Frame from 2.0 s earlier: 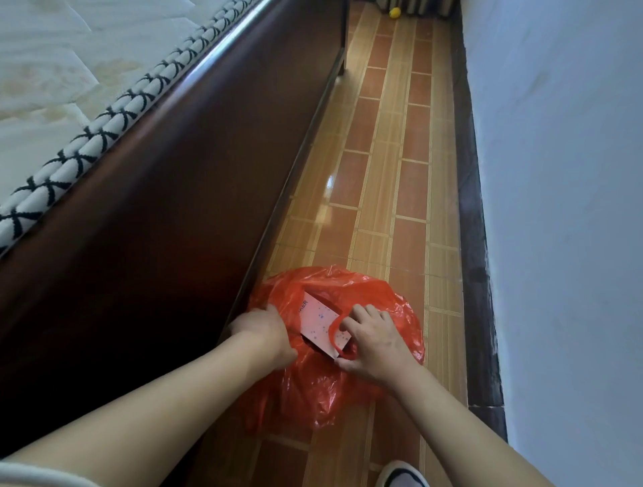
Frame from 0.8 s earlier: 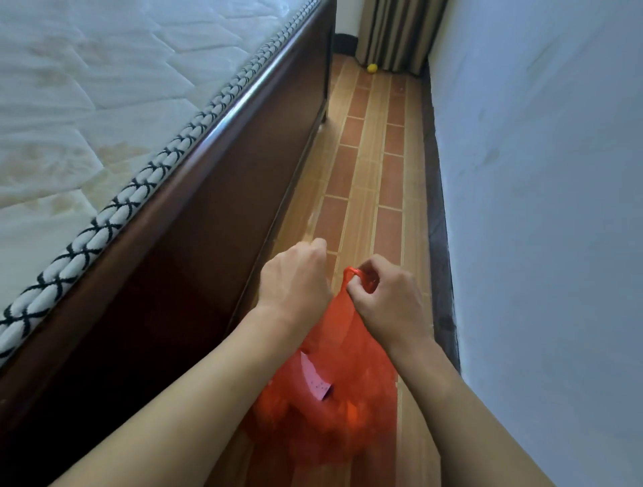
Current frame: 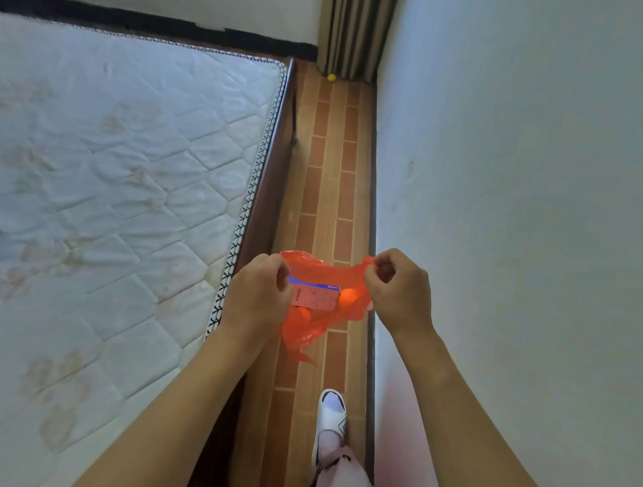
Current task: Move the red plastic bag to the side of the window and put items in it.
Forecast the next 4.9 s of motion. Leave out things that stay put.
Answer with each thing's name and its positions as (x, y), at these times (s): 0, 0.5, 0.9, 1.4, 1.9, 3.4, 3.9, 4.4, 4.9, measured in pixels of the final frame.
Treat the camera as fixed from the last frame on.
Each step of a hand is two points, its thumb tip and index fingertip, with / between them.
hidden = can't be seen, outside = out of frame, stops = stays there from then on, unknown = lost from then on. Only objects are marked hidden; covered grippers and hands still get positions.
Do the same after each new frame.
red plastic bag: (320, 299) (368, 324) (350, 219) outside outside outside outside outside outside
left hand: (281, 282)/(285, 278) (249, 108)/(263, 92) outside outside outside outside outside outside outside
right hand: (371, 265)/(370, 269) (535, 86)/(539, 91) outside outside outside outside outside outside outside

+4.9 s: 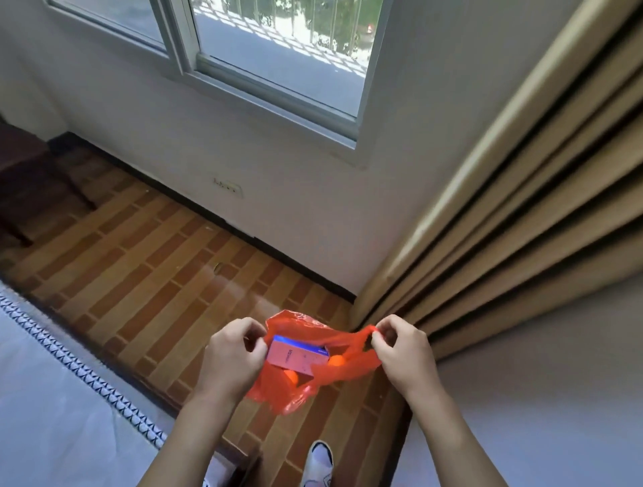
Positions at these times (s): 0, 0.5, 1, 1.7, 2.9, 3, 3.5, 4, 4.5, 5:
red plastic bag: (304, 359) (312, 337) (315, 350) (284, 354) (297, 358) (296, 359) (295, 360) (300, 359) stops
left hand: (260, 342)/(263, 343) (287, 330)/(292, 326) (294, 338)/(298, 337) (264, 346)/(267, 338) (264, 355)/(262, 343) (266, 357)/(261, 340) (282, 362)/(276, 340) (295, 364)/(289, 340) (299, 369)/(292, 340) (302, 371)/(288, 346)
right hand: (376, 335)/(378, 341) (354, 327)/(355, 329) (343, 335)/(341, 329) (288, 351)/(282, 331) (281, 373)/(275, 356) (284, 370)/(273, 357) (316, 356)/(309, 347) (332, 354)/(333, 335) (315, 353)/(306, 341) (326, 350)/(322, 336)

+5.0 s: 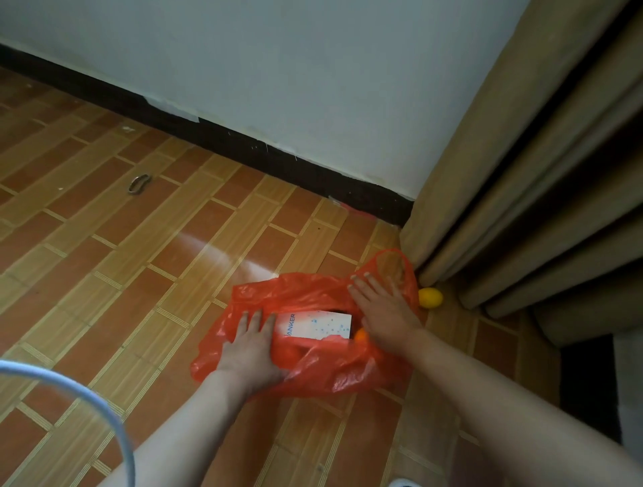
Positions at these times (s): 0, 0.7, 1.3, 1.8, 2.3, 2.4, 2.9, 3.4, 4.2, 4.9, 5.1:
red plastic bag: (306, 331) (308, 334) (311, 338) (311, 338) (307, 347) (310, 344) (315, 344) (314, 343) (316, 315) hidden hidden
yellow lemon: (430, 297) (430, 297) (426, 298) (424, 328) (362, 302) (341, 319) (312, 358) (320, 365) (326, 349) hidden hidden
left hand: (308, 364)/(273, 307) (296, 357)/(287, 317) (318, 358)/(308, 320) (305, 361)/(295, 327) (302, 328)/(296, 314) (295, 343)/(288, 316) (239, 381)/(274, 346) (245, 368)/(255, 364) (255, 361)/(262, 350) unknown
right hand: (363, 311)/(350, 281) (326, 405)/(314, 372) (430, 325)/(429, 290) (420, 335)/(423, 314) (359, 316)/(359, 280) (341, 335)/(335, 299) (331, 364)/(321, 333) (366, 296)/(382, 267) (364, 269)/(365, 271) unknown

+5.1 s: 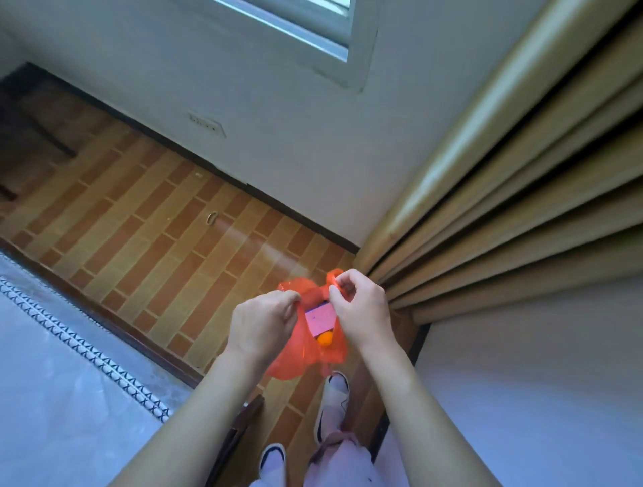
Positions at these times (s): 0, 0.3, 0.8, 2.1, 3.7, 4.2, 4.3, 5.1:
red plastic bag: (308, 326) (302, 301) (211, 223) outside (97, 256) (141, 262) (141, 262) (139, 257)
yellow lemon: (325, 339) (315, 325) (227, 256) (49, 181) hidden (168, 260) stops
left hand: (294, 309)/(298, 305) (268, 272)/(274, 266) (164, 203)/(161, 195) outside (68, 261)/(59, 249) unknown
right hand: (334, 288)/(335, 293) (323, 262)/(328, 267) (227, 172)/(232, 176) (27, 116)/(31, 116) unknown

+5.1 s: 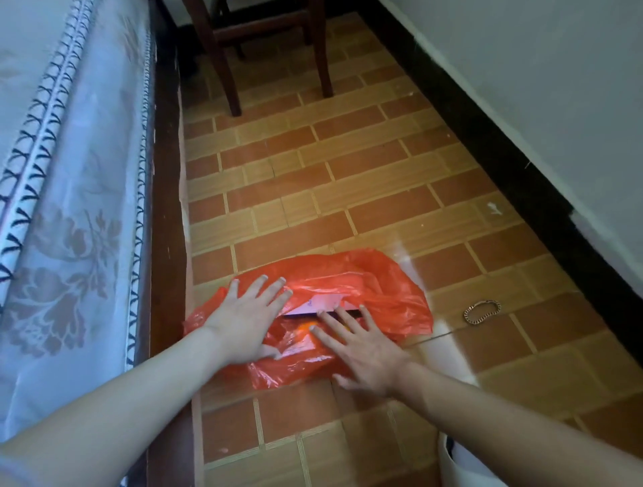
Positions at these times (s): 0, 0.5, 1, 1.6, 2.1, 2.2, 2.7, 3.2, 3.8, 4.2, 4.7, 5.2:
metal chain bracelet: (480, 312) (480, 312) (480, 312) (480, 312) (480, 312) (480, 312) (471, 324) (362, 270) (350, 319) (354, 324) stops
left hand: (283, 349)/(290, 282) (263, 352)/(285, 311) (268, 313)/(257, 263) (267, 347)/(271, 272) (317, 310)/(298, 271) (322, 316)/(304, 275) (330, 317)/(319, 278) (285, 317)/(269, 277) (295, 321)/(280, 282) (268, 327)/(228, 285) (234, 356)/(224, 316) (269, 335)/(242, 309)
right hand: (333, 374)/(316, 325) (347, 386)/(317, 356) (352, 408)/(330, 392) (369, 313)/(355, 276) (405, 326)/(402, 285) (435, 321)/(438, 284) (487, 329)/(481, 320) (377, 280)/(373, 269) (360, 318)/(360, 309) (370, 345)/(369, 312) (359, 363)/(368, 325) (380, 330)/(381, 320)

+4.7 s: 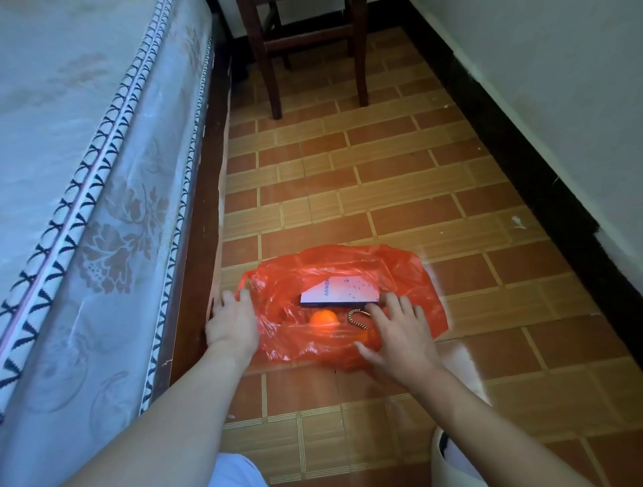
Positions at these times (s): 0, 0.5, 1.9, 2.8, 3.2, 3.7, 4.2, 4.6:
red plastic bag: (332, 306) (334, 304) (333, 91) hidden hidden hidden hidden outside
left hand: (248, 327)/(243, 291) (282, 313)/(260, 288) (203, 78)/(229, 65) unknown
right hand: (360, 348)/(373, 315) (382, 320)/(386, 313) (479, 16)/(458, 6) unknown

